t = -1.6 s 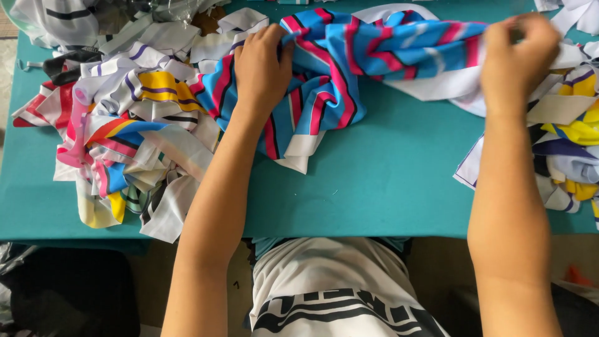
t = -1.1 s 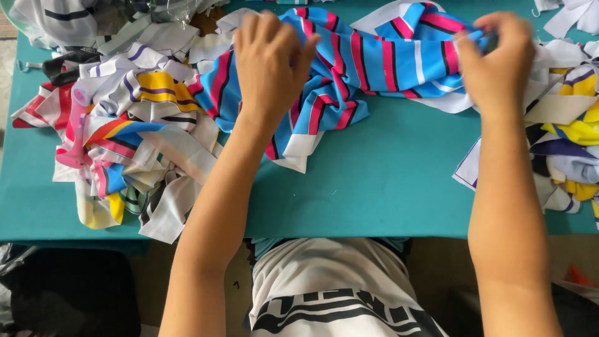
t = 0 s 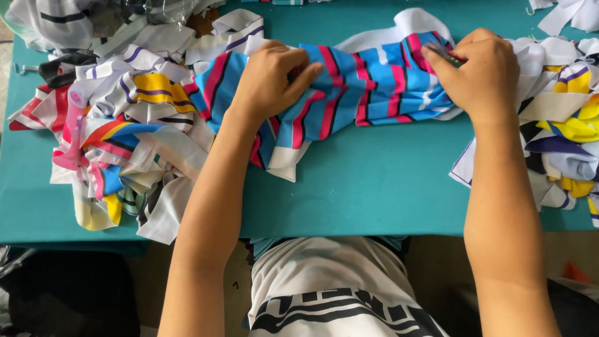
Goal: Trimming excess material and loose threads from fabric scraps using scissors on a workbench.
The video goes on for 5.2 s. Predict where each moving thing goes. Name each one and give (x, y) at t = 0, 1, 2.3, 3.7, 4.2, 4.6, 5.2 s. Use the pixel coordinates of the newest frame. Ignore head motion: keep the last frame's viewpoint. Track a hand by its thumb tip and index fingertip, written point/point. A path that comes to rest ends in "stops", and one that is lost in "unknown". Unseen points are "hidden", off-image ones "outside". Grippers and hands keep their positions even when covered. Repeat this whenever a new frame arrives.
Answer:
blue fabric with pink and black stripes: (329, 92) (346, 85) (341, 89) (340, 81) (340, 78) (340, 79) (338, 83)
small thread snips: (447, 57) (398, 100) (399, 67) (363, 105) (362, 93) (363, 91) (358, 87)
left hand: (321, 66)/(299, 79) (368, 113)/(347, 95) (340, 81)/(353, 51) (327, 75)/(331, 23) (329, 85)/(339, 33) (333, 64)/(332, 28) (335, 66)/(336, 41)
right hand: (426, 52)/(448, 64) (385, 115)/(404, 97) (387, 60)/(390, 60) (360, 79)/(367, 121) (368, 69)/(357, 108) (371, 69)/(357, 104) (366, 71)/(355, 105)

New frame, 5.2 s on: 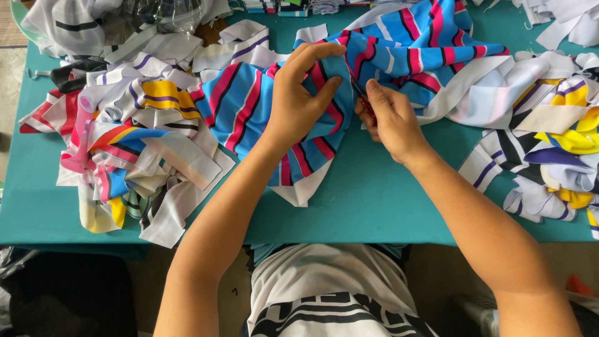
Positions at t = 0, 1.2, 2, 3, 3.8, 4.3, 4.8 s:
left hand: (341, 75)/(342, 52) (350, 80)/(347, 63) (351, 83)/(348, 52) (356, 89)/(352, 51) (357, 92)/(355, 50) stops

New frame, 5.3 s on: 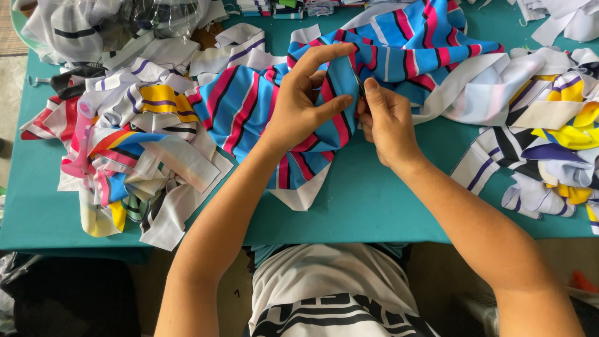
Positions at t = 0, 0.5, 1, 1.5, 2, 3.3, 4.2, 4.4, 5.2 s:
blue fabric with pink and black stripes: (343, 84) (344, 85) (345, 86) (346, 88) (348, 88) (339, 96) (329, 94) (336, 92) (325, 92)
small thread snips: (361, 93) (363, 92) (365, 91) (365, 92) (366, 90) (453, 50) (450, 45) (426, 58) (445, 50)
left hand: (354, 95)/(350, 50) (355, 97)/(352, 52) (357, 99)/(355, 54) (357, 101)/(356, 54) (357, 103)/(355, 51) (304, 57)/(288, 51) (307, 62)/(278, 48) (298, 73)/(287, 67) (298, 49)/(291, 39)
right hand: (370, 81)/(364, 113) (372, 81)/(366, 112) (373, 80)/(366, 112) (374, 80)/(366, 111) (374, 80)/(368, 111) (456, 64)/(445, 63) (436, 36)/(452, 25) (420, 64)/(424, 63) (439, 38)/(433, 39)

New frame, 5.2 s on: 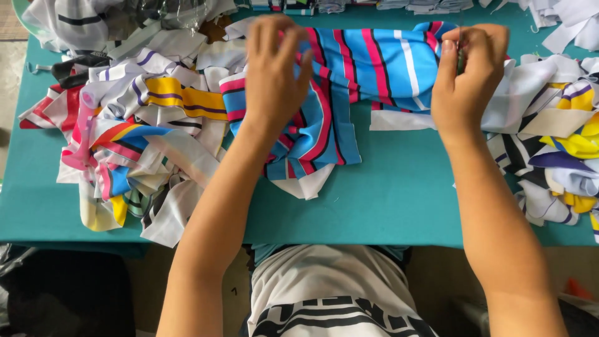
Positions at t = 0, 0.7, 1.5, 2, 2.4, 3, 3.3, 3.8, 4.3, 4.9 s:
blue fabric with pink and black stripes: (335, 92) (338, 95) (347, 88) (334, 94) (350, 94) (352, 89) (352, 87) (347, 87) (363, 92) (357, 93)
small thread snips: (460, 54) (377, 96) (383, 70) (455, 43) (401, 63) (429, 61) (392, 81) (362, 99) (385, 102) (376, 108)
left hand: (309, 47)/(304, 36) (320, 56)/(325, 46) (354, 117)/(339, 70) (326, 71)/(320, 84) (336, 101)/(340, 85) (336, 88)/(342, 57) (345, 87)/(350, 71) (327, 81)/(332, 66) (357, 73)/(357, 77) (355, 71)/(351, 75)
right hand: (454, 41)/(448, 43) (382, 92)/(357, 100) (376, 77)/(384, 82) (432, 26)/(426, 38) (382, 85)/(396, 62) (406, 69)/(409, 59) (388, 72)/(373, 93) (371, 81)/(344, 102) (382, 75)/(377, 104) (372, 86)/(373, 109)

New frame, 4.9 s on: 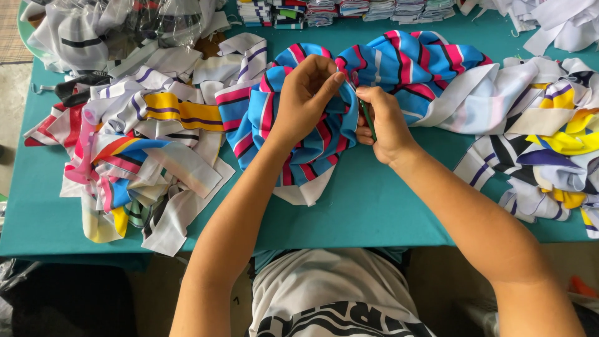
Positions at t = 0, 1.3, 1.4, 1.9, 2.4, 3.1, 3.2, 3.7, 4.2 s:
left hand: (342, 76)/(338, 80) (344, 82)/(341, 71) (343, 81)/(340, 70) (345, 83)/(341, 71) (345, 86)/(342, 72) (345, 87)/(342, 73) (345, 87)/(341, 74) (347, 90)/(344, 76) (350, 93)/(345, 77)
right hand: (361, 90)/(363, 112) (358, 89)/(350, 103) (358, 89)/(354, 107) (361, 89)/(350, 97) (361, 89)/(353, 101) (362, 88)/(354, 102) (361, 88)/(354, 102) (362, 87)/(359, 108) (362, 87)/(362, 106)

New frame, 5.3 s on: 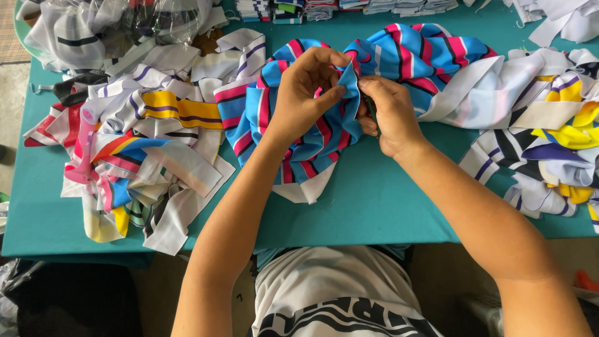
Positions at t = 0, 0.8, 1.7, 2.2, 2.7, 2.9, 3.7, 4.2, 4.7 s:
blue fabric with pink and black stripes: (349, 95) (339, 91) (341, 89) (340, 88) (339, 96) (337, 92) (335, 87) (333, 90) (334, 92)
small thread snips: (370, 105) (497, 29) (489, 20) (460, 38) (435, 54) (438, 53) (356, 101) (347, 96) (353, 113)
left hand: (347, 88)/(345, 67) (272, 42)/(267, 46) (284, 45)/(285, 54) (295, 54)/(282, 82) (316, 122)/(287, 113) (316, 69)/(300, 88) (293, 65)/(254, 28) (312, 68)/(304, 14) (324, 91)/(309, 18)
right hand: (362, 81)/(363, 103) (492, 16)/(479, 30) (463, 20)/(463, 19) (458, 20)/outside (412, 64)/(403, 63) (411, 49)/(410, 48) (346, 105)/(334, 96) (338, 107)/(336, 117) (344, 82)/(347, 111)

